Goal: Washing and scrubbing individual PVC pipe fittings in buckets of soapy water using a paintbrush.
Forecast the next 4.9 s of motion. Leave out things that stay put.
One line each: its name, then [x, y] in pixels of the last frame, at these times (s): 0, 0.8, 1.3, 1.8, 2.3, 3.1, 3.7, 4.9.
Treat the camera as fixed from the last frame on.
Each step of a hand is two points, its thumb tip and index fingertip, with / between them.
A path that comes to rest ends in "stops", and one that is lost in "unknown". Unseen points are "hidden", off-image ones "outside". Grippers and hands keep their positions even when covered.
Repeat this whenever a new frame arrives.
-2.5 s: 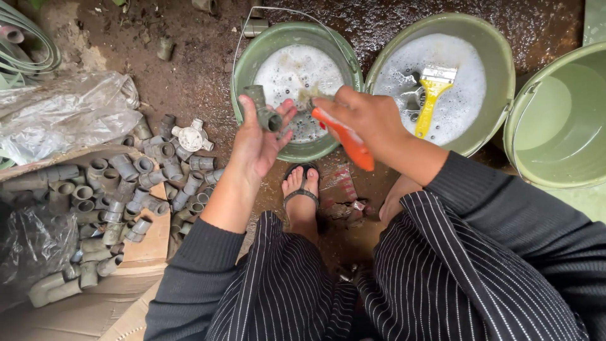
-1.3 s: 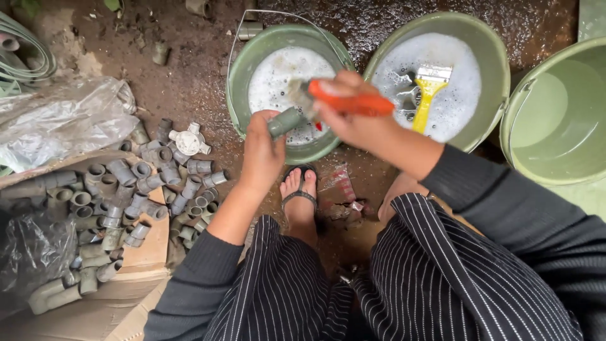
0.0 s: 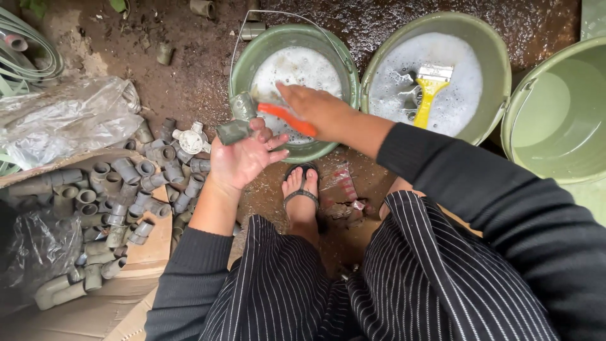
wide orange-handled paintbrush: [276, 113] [292, 98] stops
narrow wooden paintbrush with red tip: hidden [299, 134] [302, 125] [295, 126] [301, 123] [304, 122] [317, 90] [325, 117]
grey PVC pipe fitting: [239, 119] [268, 121] [271, 111] [262, 117] [255, 95] [264, 102] [256, 103] [254, 91]
left hand: [247, 127]/[250, 130] [257, 101]/[283, 110] [263, 101]/[291, 110] [244, 105]/[276, 105] [253, 93]/[267, 87] [274, 99]/[280, 116] [239, 98]/[271, 99] [266, 97]/[266, 87]
right hand: [300, 116]/[285, 99] [303, 128]/[296, 117] [310, 132]/[306, 122] [310, 139]/[302, 138] [316, 125]/[326, 151] [327, 127]/[324, 121] [334, 114]/[319, 111] [357, 127]/[341, 119]

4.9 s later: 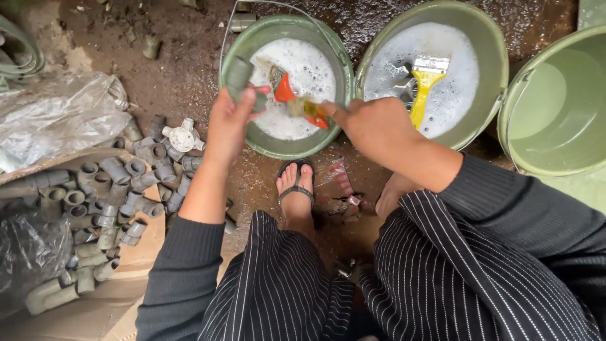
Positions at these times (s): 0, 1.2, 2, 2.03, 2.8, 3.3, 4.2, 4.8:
narrow wooden paintbrush with red tip: [317, 110] [303, 119] [360, 88] [360, 91] [309, 103] [317, 69] [300, 77] [286, 93]
grey PVC pipe fitting: [242, 83] [266, 120] [273, 98] [279, 106] [261, 102] [260, 105] [260, 107] [264, 116]
left hand: [256, 90]/[255, 79] [270, 117]/[282, 106] [274, 101]/[271, 95] [282, 111]/[280, 102] [257, 105]/[256, 91] [240, 89]/[273, 93] [243, 93]/[262, 91] [248, 98]/[270, 100]
right hand: [351, 120]/[334, 112] [328, 121]/[308, 111] [368, 98]/[359, 83] [370, 101]/[361, 87] [338, 113]/[341, 115] [347, 96]/[336, 78] [324, 101]/[315, 97] [322, 97]/[305, 90]

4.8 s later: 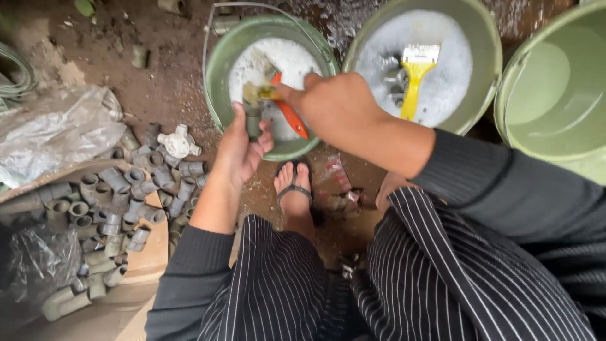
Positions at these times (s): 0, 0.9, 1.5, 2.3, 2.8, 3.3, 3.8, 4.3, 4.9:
wide orange-handled paintbrush: [282, 99] [282, 99] [282, 99] [282, 99] [282, 99] [286, 109] [342, 48] [359, 52] [353, 57]
narrow wooden paintbrush with red tip: [273, 93] [272, 114] [323, 98] [336, 81] [358, 28] [312, 66] [274, 97] stops
grey PVC pipe fitting: [253, 117] [241, 101] [262, 99] [273, 109] [335, 79] [402, 43] hidden hidden hidden
left hand: [233, 100]/[257, 101] [234, 95]/[258, 88] [260, 110]/[254, 93] [270, 120]/[260, 96] [323, 112]/[304, 70] [287, 133]/[299, 114] [271, 123]/[279, 97] [270, 119]/[276, 96] [269, 117]/[281, 96]
right hand: [306, 97]/[287, 90] [293, 129]/[271, 110] [347, 108]/[332, 100] [358, 85]/[339, 78] [360, 48]/[350, 54] [310, 110]/[284, 89] [340, 38]/[342, 53] [344, 53]/[358, 46] [337, 62]/[334, 41]

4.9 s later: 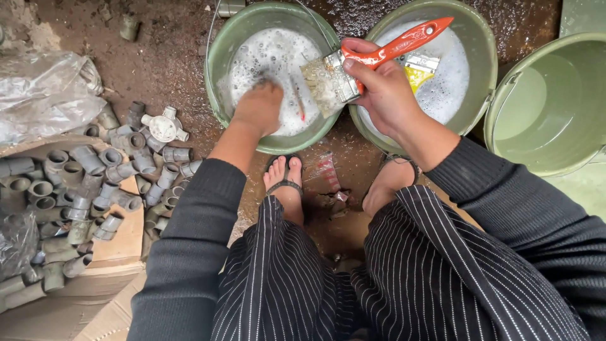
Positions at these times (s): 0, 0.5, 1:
wide orange-handled paintbrush: [371, 61] [351, 61] [340, 60]
left hand: [264, 114]/[278, 95] [274, 89]/[273, 78] [274, 93]/[268, 83]
right hand: [345, 65]/[343, 45] [317, 74]/[324, 45] [306, 79]/[314, 44]

